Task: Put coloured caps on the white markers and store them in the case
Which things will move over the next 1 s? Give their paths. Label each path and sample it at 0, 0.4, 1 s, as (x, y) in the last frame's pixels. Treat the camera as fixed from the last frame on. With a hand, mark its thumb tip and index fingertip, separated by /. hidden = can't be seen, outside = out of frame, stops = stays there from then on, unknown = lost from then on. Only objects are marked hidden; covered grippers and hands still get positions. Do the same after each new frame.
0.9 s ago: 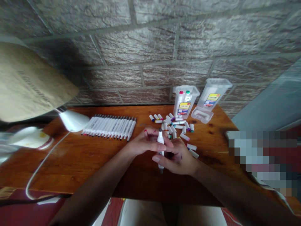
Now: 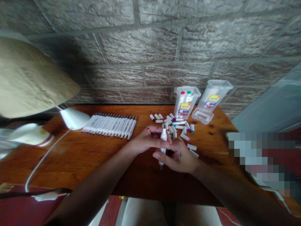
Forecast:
white marker pen: (163, 146) (163, 145) (166, 141)
left hand: (169, 146)/(169, 144) (168, 143)/(171, 140) (169, 129)/(173, 131)
right hand: (155, 155)/(158, 157) (156, 150)/(160, 158) (160, 138)/(159, 154)

